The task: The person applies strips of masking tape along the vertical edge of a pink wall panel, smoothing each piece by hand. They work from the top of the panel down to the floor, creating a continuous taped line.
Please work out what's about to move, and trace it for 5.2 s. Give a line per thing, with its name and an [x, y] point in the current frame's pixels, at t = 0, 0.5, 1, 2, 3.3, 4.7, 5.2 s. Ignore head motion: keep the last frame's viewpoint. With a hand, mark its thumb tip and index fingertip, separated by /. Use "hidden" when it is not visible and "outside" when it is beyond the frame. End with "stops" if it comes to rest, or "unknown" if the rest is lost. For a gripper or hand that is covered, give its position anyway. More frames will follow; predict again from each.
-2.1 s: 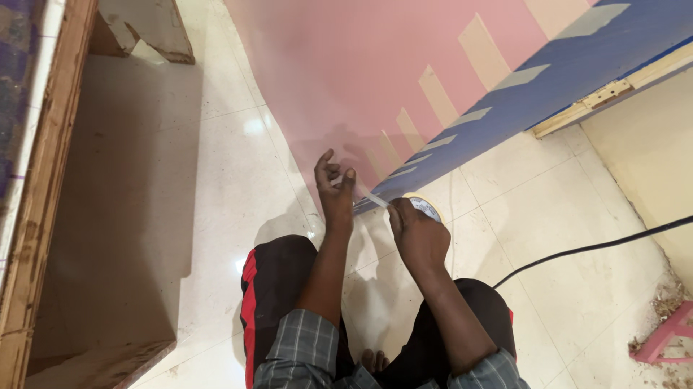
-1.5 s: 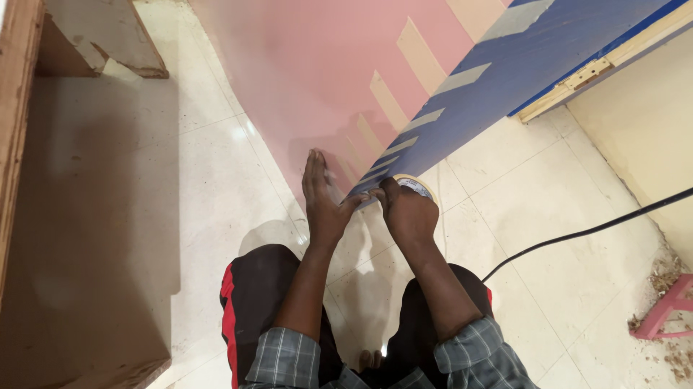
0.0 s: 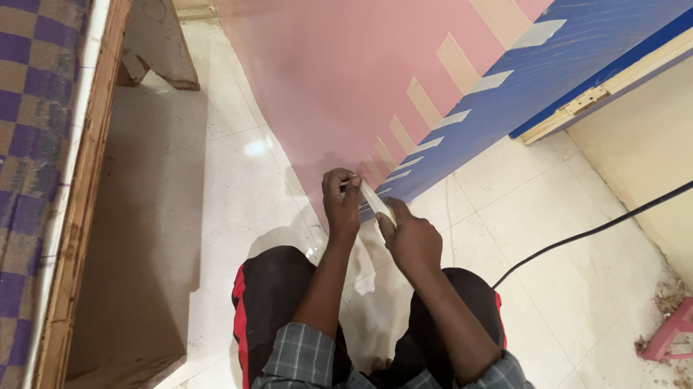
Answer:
roll of masking tape: [391, 216] [411, 210] [425, 202] [393, 226] [436, 261] [467, 239] [457, 238]
left hand: [358, 176]/[355, 177] [356, 173]/[354, 175] [355, 168]/[318, 147] [382, 190]/[336, 156] [374, 97]/[347, 56] [559, 81]/outside outside
right hand: [378, 215]/[390, 200] [382, 210]/[389, 201] [391, 202]/[398, 201] [406, 195]/[397, 201] [425, 260]/[436, 251] [441, 241]/[474, 219] [435, 237]/[462, 214]

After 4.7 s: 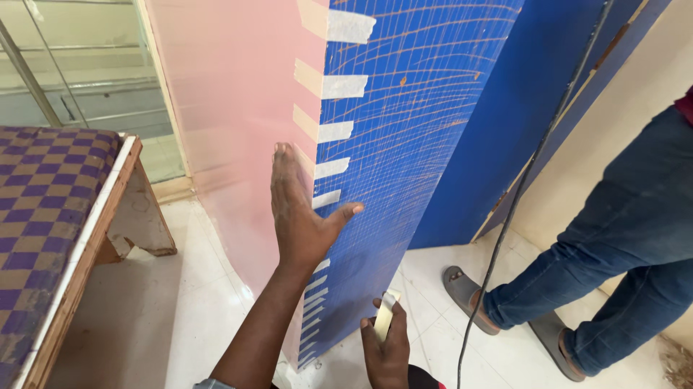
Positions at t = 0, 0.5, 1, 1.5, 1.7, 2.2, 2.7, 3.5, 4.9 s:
roll of masking tape: [384, 316] [373, 315] [439, 178] [456, 50] [453, 51] [464, 38] [434, 178] hidden hidden
left hand: [361, 207]/[286, 148] [352, 179]/[278, 116] [264, 90]/[243, 64] [277, 6]/outside [258, 15]/outside [271, 40]/[245, 12] [354, 152]/[347, 118] [469, 200]/[418, 222] outside
right hand: [365, 321]/[387, 298] [354, 317]/[373, 295] [383, 183]/[433, 154] [358, 40]/[436, 6] [364, 42]/[423, 11] [394, 42]/[431, 0] [387, 166]/[405, 134] unknown

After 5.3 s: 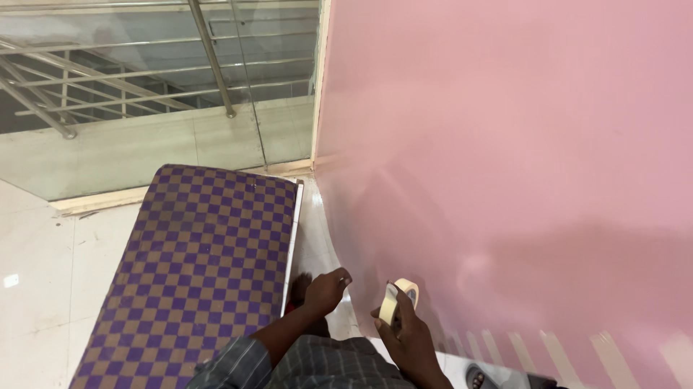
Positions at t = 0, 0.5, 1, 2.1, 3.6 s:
roll of masking tape: [398, 300] [377, 245] [366, 243] [349, 208] [350, 186]
wooden bench with purple checkered cushion: [195, 279] [220, 236] [235, 217] [187, 192] [333, 239]
left hand: [348, 282]/[346, 282] [308, 223]/[304, 212] [306, 190]/[293, 189] [234, 172]/[226, 173] [351, 187]/[358, 189]
right hand: [379, 323]/[390, 285] [361, 251]/[368, 230] [351, 245]/[359, 232] [339, 211]/[349, 203] [342, 183]/[368, 181]

